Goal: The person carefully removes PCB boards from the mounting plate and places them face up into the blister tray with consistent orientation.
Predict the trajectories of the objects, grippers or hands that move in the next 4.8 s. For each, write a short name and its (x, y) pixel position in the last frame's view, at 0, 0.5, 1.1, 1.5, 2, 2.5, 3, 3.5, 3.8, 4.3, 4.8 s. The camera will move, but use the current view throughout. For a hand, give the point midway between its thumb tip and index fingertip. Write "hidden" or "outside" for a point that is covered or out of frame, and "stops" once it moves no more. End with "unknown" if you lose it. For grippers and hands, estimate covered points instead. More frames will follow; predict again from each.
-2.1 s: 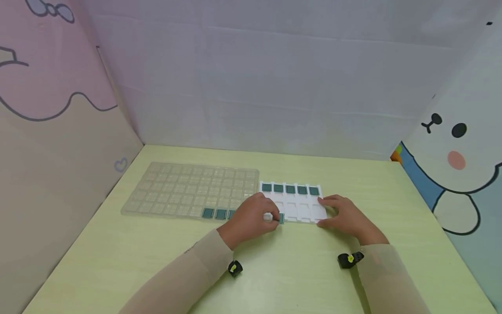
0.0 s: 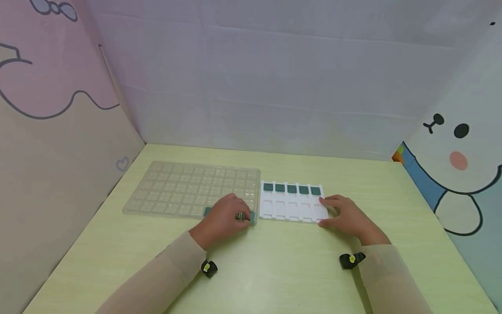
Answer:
small green PCB board: (252, 217) (239, 216) (227, 214) (219, 213) (208, 210) (203, 210) (200, 210) (198, 211) (197, 210) hidden hidden
left hand: (247, 222) (235, 221) (222, 219) (215, 217) (204, 215) (199, 215) (196, 214) (195, 214) (198, 212) (209, 210) (222, 207)

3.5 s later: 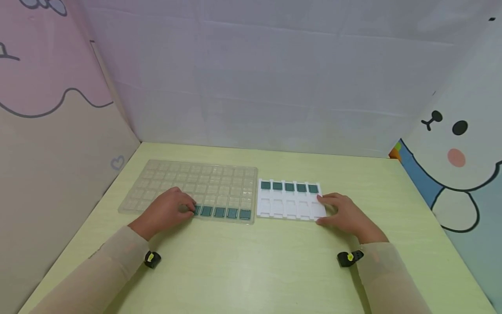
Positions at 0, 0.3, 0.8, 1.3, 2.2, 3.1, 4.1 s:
left hand: (192, 213) (195, 212) (207, 209) (219, 206) (253, 203) (290, 200) (315, 192)

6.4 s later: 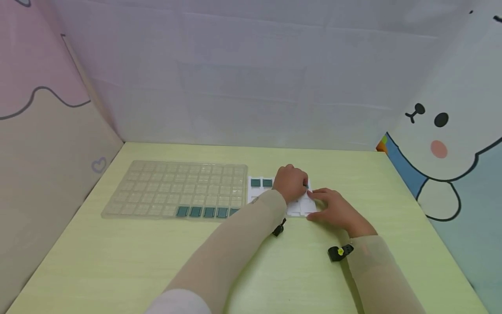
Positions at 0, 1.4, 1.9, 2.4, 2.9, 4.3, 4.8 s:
small green PCB board: (305, 184) (296, 188) (284, 190) (272, 192) (248, 195) (236, 199) (237, 200)
left hand: (305, 186) (295, 192) (282, 194) (269, 196) (245, 200) (235, 203) (236, 204)

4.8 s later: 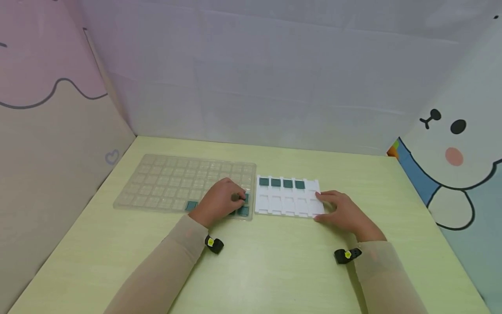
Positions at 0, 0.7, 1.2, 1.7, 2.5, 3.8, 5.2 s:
left hand: (243, 201) (244, 202) (245, 201) (258, 194) (287, 184) (300, 182) (301, 187)

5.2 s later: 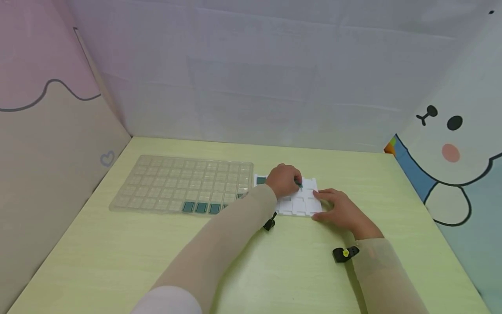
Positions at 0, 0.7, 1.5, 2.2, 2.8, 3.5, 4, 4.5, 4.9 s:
small green PCB board: (298, 182) (300, 182) (300, 181) (298, 184) (292, 186) (285, 187) (277, 192) (268, 198) (258, 198)
left hand: (298, 186) (300, 185) (300, 185) (299, 188) (293, 191) (286, 192) (277, 196) (269, 201) (258, 201)

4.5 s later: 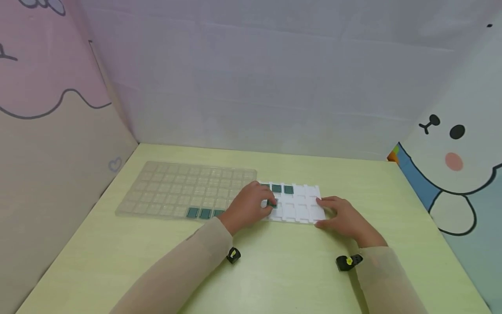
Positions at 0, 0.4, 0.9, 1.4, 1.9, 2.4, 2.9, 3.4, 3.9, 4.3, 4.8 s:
small green PCB board: (271, 204) (261, 204) (250, 202) (239, 202) (234, 202) stops
left hand: (272, 207) (261, 207) (250, 206) (239, 205) (233, 207) (231, 207) (231, 207) (233, 207) (233, 208) (235, 207) (245, 202)

